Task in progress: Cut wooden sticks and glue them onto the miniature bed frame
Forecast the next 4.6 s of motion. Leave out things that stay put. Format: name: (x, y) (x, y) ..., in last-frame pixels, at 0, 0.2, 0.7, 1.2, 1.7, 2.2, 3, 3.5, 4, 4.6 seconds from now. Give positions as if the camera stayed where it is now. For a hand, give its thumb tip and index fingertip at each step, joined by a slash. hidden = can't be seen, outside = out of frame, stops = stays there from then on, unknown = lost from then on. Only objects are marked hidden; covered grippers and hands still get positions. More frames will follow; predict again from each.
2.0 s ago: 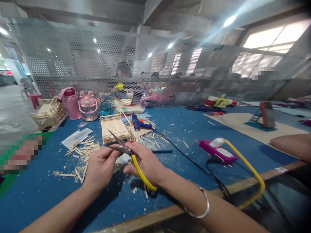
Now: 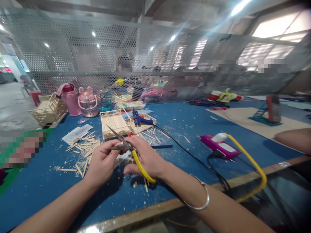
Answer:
scissors with red and yellow handles: (132, 150) (133, 149) (132, 151) (133, 151) (134, 151) (148, 133) (160, 146) (142, 137) (143, 136) (136, 143)
short wooden stick piece: hidden hidden hidden hidden (123, 151) (122, 143) (120, 141) (123, 144) (125, 146) (118, 139)
left hand: (123, 144)/(127, 149) (123, 145)/(128, 149) (122, 146)/(127, 150) (122, 146)/(127, 151) (121, 147)/(125, 155) (123, 141)/(123, 145) (121, 140)/(123, 145) (122, 142)/(123, 152) (121, 139)/(126, 154) (120, 139)/(121, 143)
right hand: (122, 177)/(122, 145) (124, 178)/(122, 147) (123, 182)/(121, 146) (126, 179)/(121, 149) (127, 174)/(125, 152) (135, 137)/(138, 132) (154, 151)/(153, 143) (124, 147)/(128, 133) (127, 146)/(132, 131) (122, 160)/(125, 135)

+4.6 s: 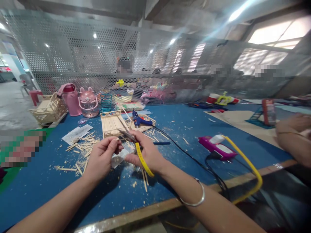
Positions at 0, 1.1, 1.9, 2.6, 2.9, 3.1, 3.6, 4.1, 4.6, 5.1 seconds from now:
scissors with red and yellow handles: (136, 143) (130, 150) (132, 151) (130, 147) (132, 148) (132, 149) (132, 150) (137, 142) (141, 138) (142, 137)
short wooden stick piece: (119, 139) hidden hidden hidden hidden hidden hidden (122, 142) (126, 145) (123, 145)
left hand: (121, 139)/(121, 143) (120, 143)/(124, 153) (121, 143)/(123, 152) (121, 140)/(122, 146) (118, 144)/(124, 147) (117, 145)/(124, 149) (119, 145)/(122, 153) (120, 143)/(124, 145) (127, 147)/(128, 144) (126, 144)/(125, 147)
right hand: (123, 159)/(125, 135) (121, 175)/(120, 150) (123, 167)/(123, 152) (120, 169)/(121, 141) (119, 174)/(121, 143) (119, 176)/(122, 145) (121, 169)/(122, 148) (125, 145)/(126, 145) (126, 143)/(128, 136) (128, 143)/(130, 134)

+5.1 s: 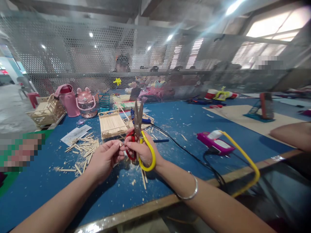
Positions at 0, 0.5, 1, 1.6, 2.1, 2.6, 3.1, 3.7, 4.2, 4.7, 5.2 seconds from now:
scissors with red and yellow handles: (138, 135) (151, 130) (163, 147) (166, 147) stops
short wooden stick piece: (121, 144) (114, 141) (116, 141) (118, 142) (124, 147) (124, 145) (120, 150) (120, 151) (121, 151) hidden hidden
left hand: (123, 143)/(122, 146) (118, 138)/(114, 145) (119, 141)/(119, 141) (120, 141)/(120, 133) (118, 161)/(119, 159) (122, 163)/(123, 143) (122, 164)/(118, 139) stops
right hand: (126, 142)/(128, 133) (141, 137)/(143, 128) (162, 146)/(158, 143) (118, 143)/(117, 145) (126, 149)/(126, 153) (126, 148)/(125, 150) (121, 153)/(122, 153) (120, 152)/(121, 153) (121, 154)/(123, 155) stops

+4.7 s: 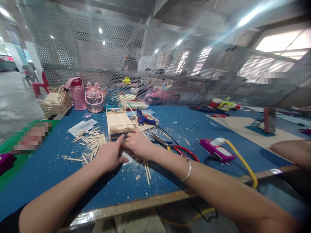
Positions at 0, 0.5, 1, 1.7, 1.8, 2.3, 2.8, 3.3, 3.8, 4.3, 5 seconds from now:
left hand: (126, 159)/(124, 135) (126, 159)/(123, 135) (126, 159)/(124, 135) (125, 158)/(123, 133) (125, 158)/(122, 134) (126, 162)/(123, 148) (127, 162)/(123, 150) (127, 162)/(123, 150) (127, 159)/(123, 148) (127, 146)/(127, 149) (129, 147)/(130, 150)
right hand: (125, 149)/(127, 151) (127, 150)/(128, 152) (127, 148)/(127, 150) (127, 148)/(127, 150) (127, 148)/(127, 150) (127, 149)/(127, 151) (127, 150)/(128, 152) (127, 150)/(129, 152) (128, 149)/(127, 152) (128, 143)/(128, 146) (130, 144)/(128, 145)

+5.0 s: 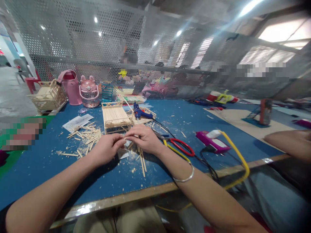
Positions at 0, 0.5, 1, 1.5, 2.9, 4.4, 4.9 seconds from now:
short wooden stick piece: (125, 138) (123, 144) (125, 145) (123, 144) hidden hidden hidden
left hand: (124, 142)/(125, 144) (123, 156)/(121, 133) (123, 156)/(121, 135) (123, 156)/(121, 133) stops
right hand: (125, 138)/(124, 140) (124, 146)/(124, 146) (123, 145)/(125, 146) (123, 145)/(124, 145) (124, 146)/(125, 148) (125, 147)/(127, 150) (123, 145)/(124, 148)

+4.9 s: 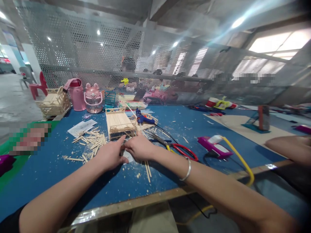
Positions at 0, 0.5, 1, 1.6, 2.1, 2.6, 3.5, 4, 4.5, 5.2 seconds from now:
short wooden stick piece: hidden hidden hidden hidden (127, 143) (129, 140) (133, 142) hidden hidden hidden
left hand: (126, 161)/(125, 137) (126, 160)/(124, 135) (126, 161)/(125, 136) (126, 161)/(125, 136) (129, 147)/(129, 144) (128, 142)/(130, 143) (127, 157)/(129, 140) (127, 161)/(127, 136) stops
right hand: (127, 149)/(127, 152) (128, 150)/(128, 153) (128, 152)/(130, 155) (128, 152)/(131, 156) (126, 139)/(132, 147) (127, 138)/(133, 145) (135, 142)/(138, 148) (130, 150)/(131, 152) stops

